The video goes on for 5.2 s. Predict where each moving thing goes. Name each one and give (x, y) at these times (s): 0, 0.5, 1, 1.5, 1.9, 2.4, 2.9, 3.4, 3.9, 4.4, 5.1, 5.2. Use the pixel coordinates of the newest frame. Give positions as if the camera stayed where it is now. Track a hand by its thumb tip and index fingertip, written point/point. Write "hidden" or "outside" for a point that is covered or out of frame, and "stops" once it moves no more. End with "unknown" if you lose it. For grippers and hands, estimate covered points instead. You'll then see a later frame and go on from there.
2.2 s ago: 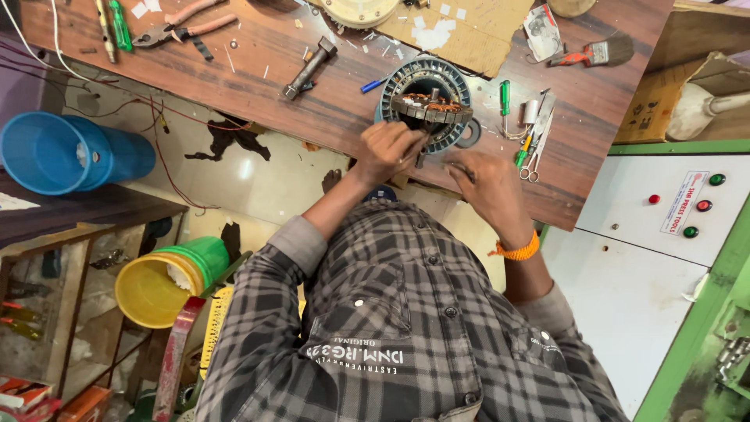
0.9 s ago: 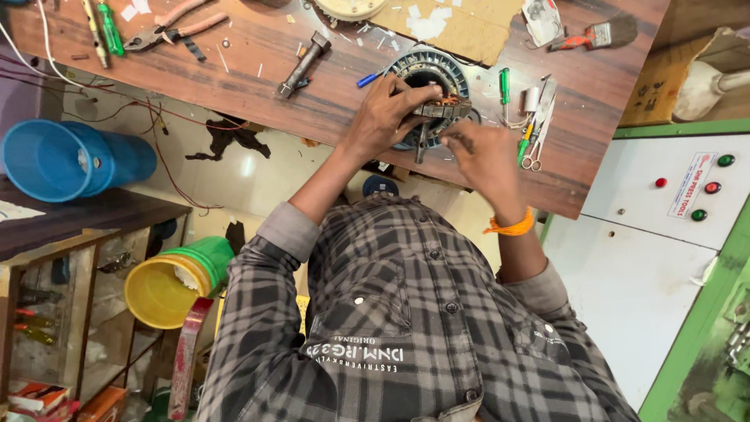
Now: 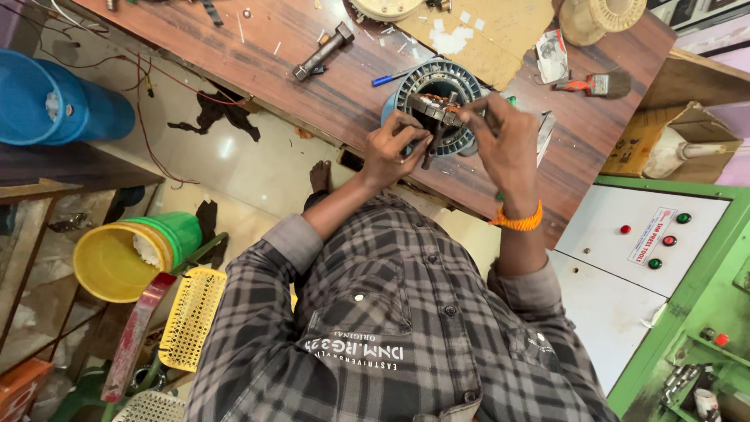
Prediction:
left hand: (432, 137)/(427, 131) (445, 153)/(445, 143) (430, 132)/(429, 131) (436, 126)/(425, 125) (428, 134)/(453, 93) (435, 143)/(454, 136) (435, 142)/(432, 134) (442, 118)/(442, 120) (443, 128)/(437, 119) (433, 121)/(457, 83) (440, 133)/(433, 128) (435, 125)/(429, 125)
right hand: (467, 115)/(471, 111) (468, 160)/(472, 148) (449, 97)/(454, 97) (475, 103)/(478, 103) (472, 135)/(471, 135) (443, 159)/(438, 151) (452, 129)/(456, 125) (450, 91)/(451, 92) (464, 90)/(466, 87) (452, 146)/(457, 144) (466, 149)/(464, 144) (461, 113)/(464, 112)

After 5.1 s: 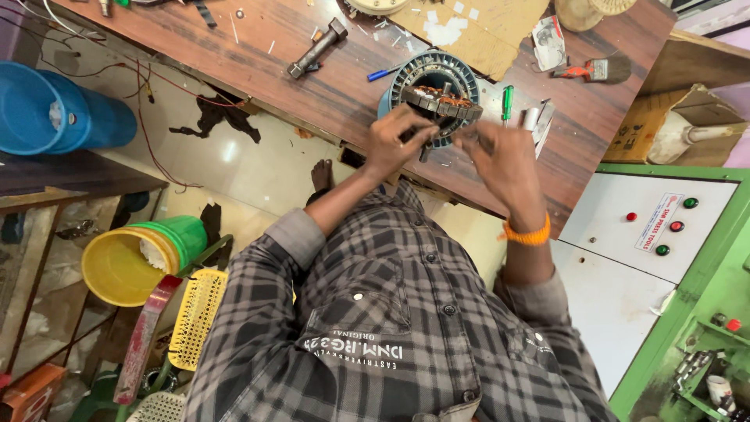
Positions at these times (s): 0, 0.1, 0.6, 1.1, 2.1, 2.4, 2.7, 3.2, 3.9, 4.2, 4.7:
fan stator with copper coils and shaft: (441, 104) (435, 103) (440, 102) (440, 106) (442, 113) (441, 112) (437, 106) (423, 101) (418, 100) (438, 82) (447, 120)
left hand: (437, 128)/(430, 124) (432, 121)/(426, 121) (439, 119)/(434, 123) (445, 132)/(449, 108) (424, 118)/(444, 100) (423, 112)/(450, 100) (432, 141)/(447, 132) (425, 120)/(414, 126) (418, 118)/(410, 118) (438, 61)/(433, 55) (456, 96)/(466, 93)
right hand: (463, 144)/(461, 139) (457, 108)/(460, 106) (448, 80)/(446, 77) (488, 88)/(488, 88) (442, 155)/(440, 148) (438, 155)/(436, 148) (433, 166)/(432, 157) (455, 105)/(458, 102) (438, 67)/(442, 65) (469, 58)/(472, 56) (477, 83)/(483, 82)

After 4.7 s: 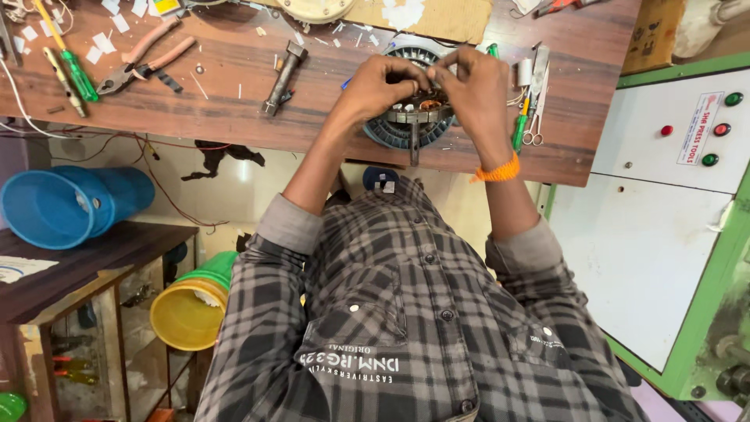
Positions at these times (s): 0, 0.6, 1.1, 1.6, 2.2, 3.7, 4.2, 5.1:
fan stator with copper coils and shaft: (417, 114) (432, 113) (422, 110) (418, 108) (430, 104) (434, 113) (431, 114) (438, 107)
left hand: (418, 88)/(427, 82) (421, 100)/(433, 96) (420, 128)/(419, 94) (414, 118)/(417, 90) (441, 94)/(429, 79) (432, 125)/(435, 97) (433, 121)/(432, 96) (411, 107)/(422, 100)
right hand: (435, 70)/(441, 65) (423, 150)/(425, 149) (453, 147)/(452, 143) (441, 108)/(439, 102) (450, 62)/(453, 56) (455, 104)/(459, 96) (457, 92)/(457, 87) (425, 141)/(434, 138)

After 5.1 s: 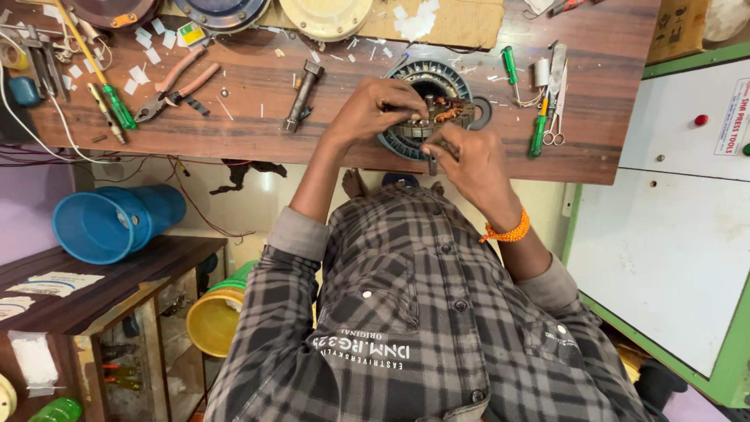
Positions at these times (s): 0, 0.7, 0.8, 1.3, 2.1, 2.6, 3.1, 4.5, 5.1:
fan stator with copper coils and shaft: (438, 116) (432, 122) (428, 122) (429, 111) (432, 116) (417, 111) (417, 118) (417, 120) (433, 113)
left hand: (414, 117)/(423, 110) (422, 137)/(422, 112) (421, 135)/(422, 110) (436, 99)/(424, 89) (418, 127)/(420, 103) (410, 124)/(404, 101) (412, 126)/(407, 105) (413, 111)/(419, 101) (427, 129)/(428, 101)
right hand: (428, 148)/(436, 145) (466, 140)/(468, 135) (456, 129)/(458, 123) (442, 71)/(449, 65) (433, 151)/(432, 146) (451, 135)/(453, 129) (438, 106)/(443, 106) (425, 131)/(432, 124) (460, 142)/(461, 136)

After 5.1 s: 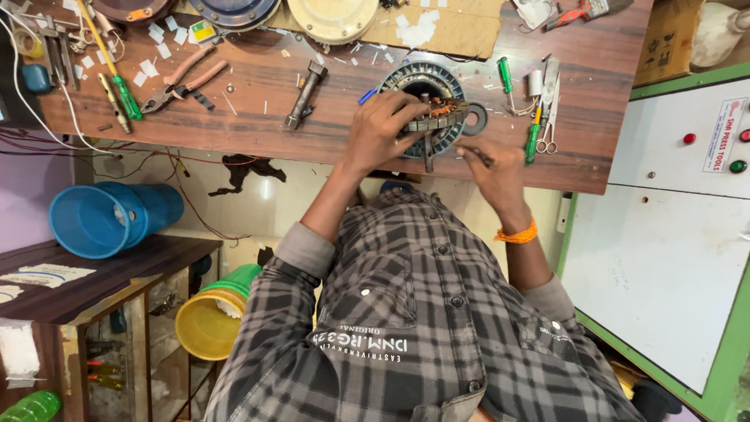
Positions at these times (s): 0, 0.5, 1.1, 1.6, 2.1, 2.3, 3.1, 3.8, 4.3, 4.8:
fan stator with copper coils and shaft: (431, 118) (423, 120) (416, 121) (428, 120) (425, 124) (424, 121) (429, 119) (423, 116) (414, 117) (417, 123)
left hand: (425, 134)/(427, 106) (419, 132)/(417, 107) (415, 110)/(417, 102) (417, 140)/(422, 109) (414, 138)/(417, 111) (417, 134)/(418, 108) (413, 113)/(421, 103) (413, 108)/(420, 97) (404, 131)/(406, 104) (405, 135)/(411, 110)
right hand: (458, 148)/(458, 142) (439, 89)/(442, 85) (428, 113)/(432, 107) (434, 157)/(438, 152) (445, 118)/(451, 115) (438, 92)/(444, 90) (418, 141)/(424, 135) (417, 155)/(415, 151) (451, 138)/(449, 130) (433, 112)/(435, 109)

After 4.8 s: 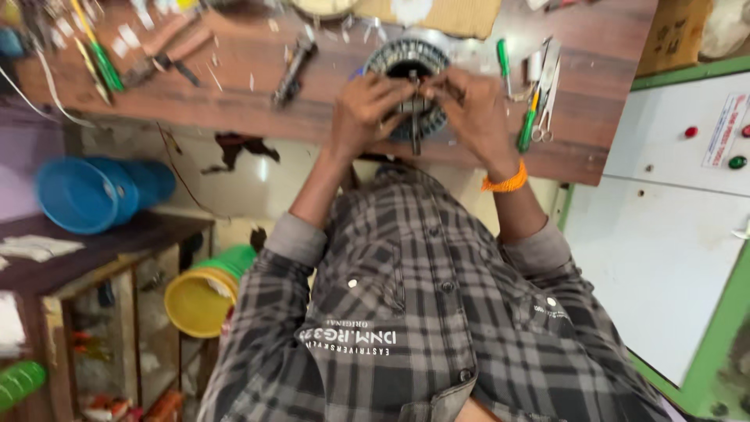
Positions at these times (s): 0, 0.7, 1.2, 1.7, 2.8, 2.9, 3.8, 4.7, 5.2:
fan stator with copper coils and shaft: (415, 103) (421, 97) (424, 86) (424, 95) (422, 99) (422, 97) (419, 96) (410, 85) (410, 85)
left hand: (402, 115)/(408, 88) (411, 112)/(417, 84) (429, 71)/(414, 69) (410, 83)/(412, 75) (414, 111)/(418, 82) (417, 109)/(418, 81) (402, 92)/(409, 84) outside unknown
right hand: (432, 91)/(434, 87) (436, 76)/(441, 72) (429, 35)/(440, 29) (427, 111)/(436, 105) (443, 94)/(446, 88) (444, 73)/(446, 71) (408, 115)/(416, 110) (404, 122)/(403, 117) (403, 126)/(399, 120)

